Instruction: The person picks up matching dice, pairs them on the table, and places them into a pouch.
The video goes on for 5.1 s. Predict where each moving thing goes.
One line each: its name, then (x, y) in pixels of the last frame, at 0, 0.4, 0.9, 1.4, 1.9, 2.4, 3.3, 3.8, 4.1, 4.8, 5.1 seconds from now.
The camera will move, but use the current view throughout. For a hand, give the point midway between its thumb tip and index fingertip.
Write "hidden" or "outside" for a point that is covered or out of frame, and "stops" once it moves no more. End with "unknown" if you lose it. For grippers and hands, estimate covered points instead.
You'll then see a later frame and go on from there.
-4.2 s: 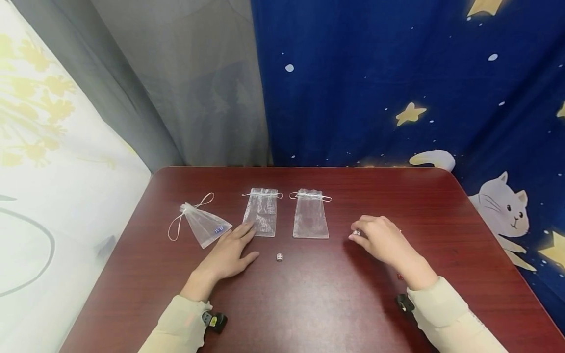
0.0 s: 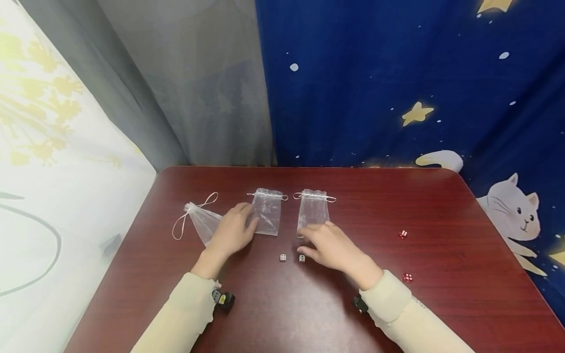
sheer white drawstring pouch: (266, 212) (265, 212) (263, 214) (264, 214) (265, 212) (274, 213) (276, 214) (280, 223) (276, 223) (269, 220) (267, 219)
left hand: (250, 212) (247, 200) (249, 208) (248, 202) (247, 204) (252, 205) (257, 198) (259, 209) (253, 207) (244, 204) (242, 203)
right hand: (293, 244) (294, 243) (298, 243) (297, 242) (296, 236) (293, 210) (289, 207) (287, 209) (286, 208) (287, 211) (289, 222)

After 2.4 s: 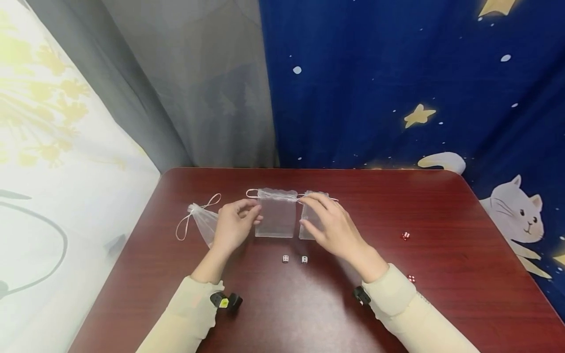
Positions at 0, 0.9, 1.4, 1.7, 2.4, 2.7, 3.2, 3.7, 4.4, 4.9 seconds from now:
sheer white drawstring pouch: (276, 214) (279, 214) (282, 223) (279, 223) (272, 221) stops
right hand: (296, 211) (292, 208) (289, 209) (288, 208) (289, 211) (292, 223) (287, 242) (280, 256) (279, 261) (280, 256)

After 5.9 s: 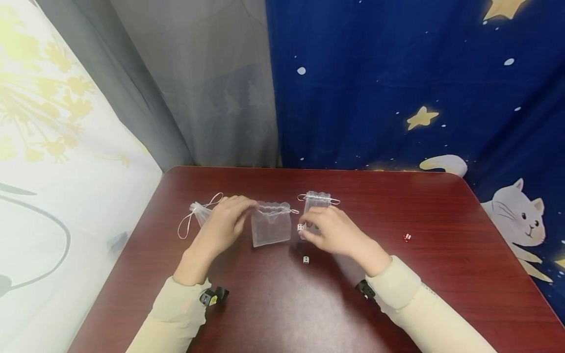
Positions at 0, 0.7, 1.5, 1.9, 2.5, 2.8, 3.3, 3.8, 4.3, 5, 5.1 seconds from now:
white die: (300, 227) (301, 218) (296, 207) (286, 207) (282, 238) (277, 240) stops
sheer white drawstring pouch: (271, 225) (271, 224) (277, 228) (283, 229) (279, 226) (276, 225) stops
left hand: (250, 209) (250, 208) (258, 211) (266, 211) (266, 211) (262, 211) (258, 210) stops
right hand: (295, 229) (296, 222) (291, 211) (281, 211) (281, 210) (288, 208) (301, 211) (300, 223) (296, 238) (297, 255) (297, 257)

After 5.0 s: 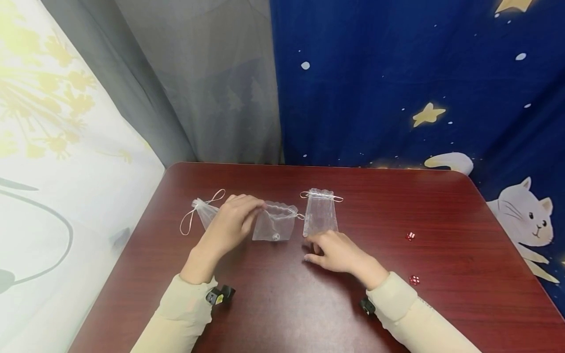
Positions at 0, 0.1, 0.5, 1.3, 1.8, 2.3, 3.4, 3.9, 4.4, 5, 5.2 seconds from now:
white die: (308, 257) (308, 257) (308, 257) (309, 234) (306, 219) (305, 212) (269, 240) (278, 237) (279, 231) (272, 230) (269, 229)
white die: (276, 236) (276, 237) (275, 237) (275, 238) (274, 237) (273, 238) (277, 241) (285, 237) (287, 232) (277, 234) (276, 232)
left hand: (259, 209) (259, 209) (259, 209) (259, 210) (258, 210) (257, 210) (266, 212) (263, 209) (248, 203) (228, 207) (226, 213)
right hand: (300, 253) (300, 255) (301, 262) (303, 238) (298, 222) (299, 216) (288, 214) (295, 221) (301, 210) (311, 209) (308, 209)

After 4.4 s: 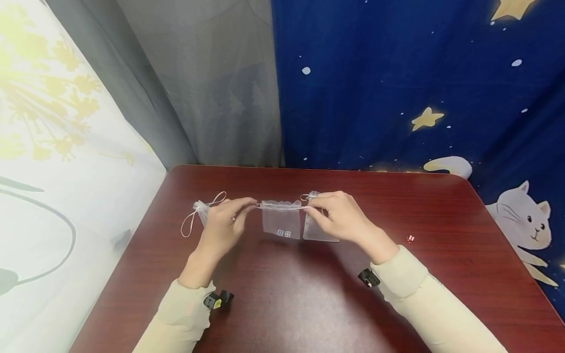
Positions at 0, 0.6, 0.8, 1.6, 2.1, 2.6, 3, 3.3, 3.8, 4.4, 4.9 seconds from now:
white die: (280, 232) (273, 231) (270, 231) (265, 235) (269, 230) stops
white die: (288, 233) (278, 235) (277, 234) (272, 237) (275, 232) stops
sheer white drawstring pouch: (282, 220) (274, 222) (273, 222) (268, 223) (273, 218) stops
left hand: (250, 205) (230, 209) (227, 215) (232, 196) (252, 207) (291, 232) (299, 241) (307, 248) (311, 252) (311, 252) unknown
right hand: (302, 212) (311, 211) (309, 211) (291, 195) (306, 193) (329, 204) (337, 209) (340, 212) (356, 215) (387, 216) (402, 224)

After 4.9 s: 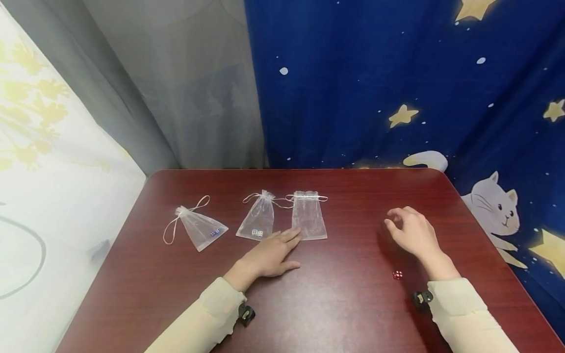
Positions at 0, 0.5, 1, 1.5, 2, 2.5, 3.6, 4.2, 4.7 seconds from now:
red die: (392, 232) (392, 232) (393, 232) (390, 226) (382, 220) (368, 218) (337, 223) (320, 229) (308, 240)
right hand: (384, 219) (383, 231) (387, 237) (384, 230) (377, 224) (362, 222) (330, 228) (313, 233) (302, 245)

